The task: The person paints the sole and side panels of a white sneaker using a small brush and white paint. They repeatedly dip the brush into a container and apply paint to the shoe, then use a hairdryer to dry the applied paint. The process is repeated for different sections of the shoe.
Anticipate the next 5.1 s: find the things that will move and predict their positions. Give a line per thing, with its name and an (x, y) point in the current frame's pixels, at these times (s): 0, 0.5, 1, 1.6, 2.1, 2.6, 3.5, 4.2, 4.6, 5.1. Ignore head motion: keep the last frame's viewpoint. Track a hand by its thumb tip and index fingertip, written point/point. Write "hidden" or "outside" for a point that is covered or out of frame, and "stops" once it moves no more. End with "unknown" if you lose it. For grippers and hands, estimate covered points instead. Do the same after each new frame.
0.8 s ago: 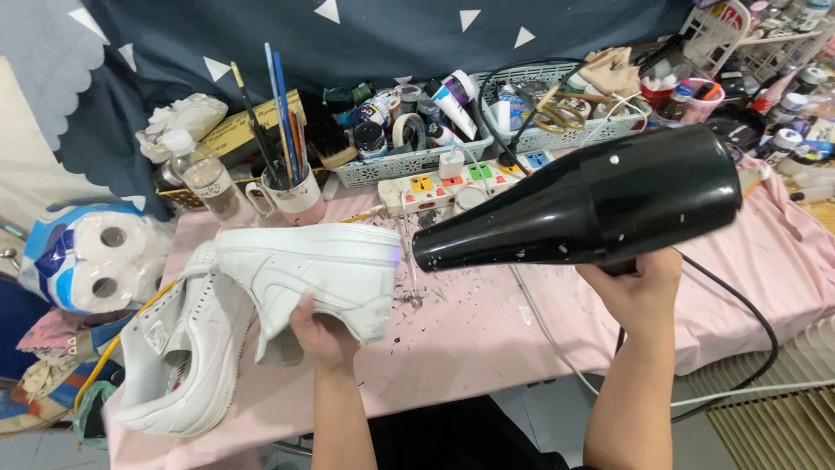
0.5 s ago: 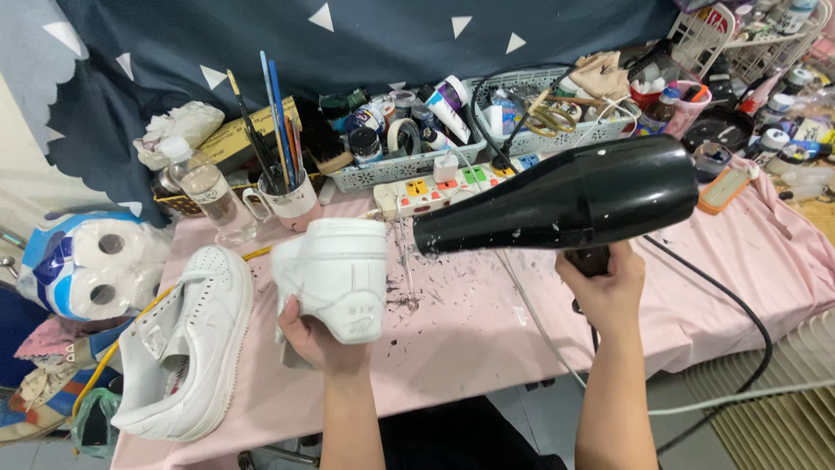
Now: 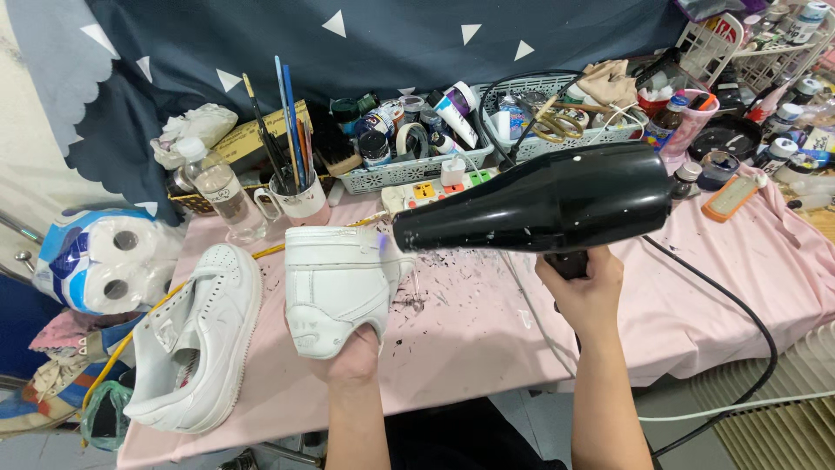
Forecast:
white sneaker: (339, 285) (344, 291) (298, 274) (289, 277) (288, 280) (297, 287) (308, 283) (317, 276) (328, 267) (319, 281)
black hairdryer: (564, 202) (583, 197) (588, 197) (571, 196) (566, 200) (590, 206) (579, 202) (554, 162) (546, 171) (610, 220)
left hand: (292, 308)/(314, 273) (287, 307)/(316, 264) (359, 295)/(352, 260) (374, 302)/(365, 266) (370, 304)/(365, 270) (332, 318)/(323, 275) (328, 310)/(330, 268) (363, 321)/(363, 302) (366, 323)/(367, 315) (326, 304)/(332, 277)
right hand: (542, 260)/(560, 241) (547, 256)/(569, 238) (568, 255)/(590, 236) (560, 255)/(577, 238) (560, 258)/(579, 239) (571, 264)/(590, 242) (560, 261)/(578, 237) (526, 225)/(551, 218) (534, 229)/(559, 216) (586, 274)/(609, 257)

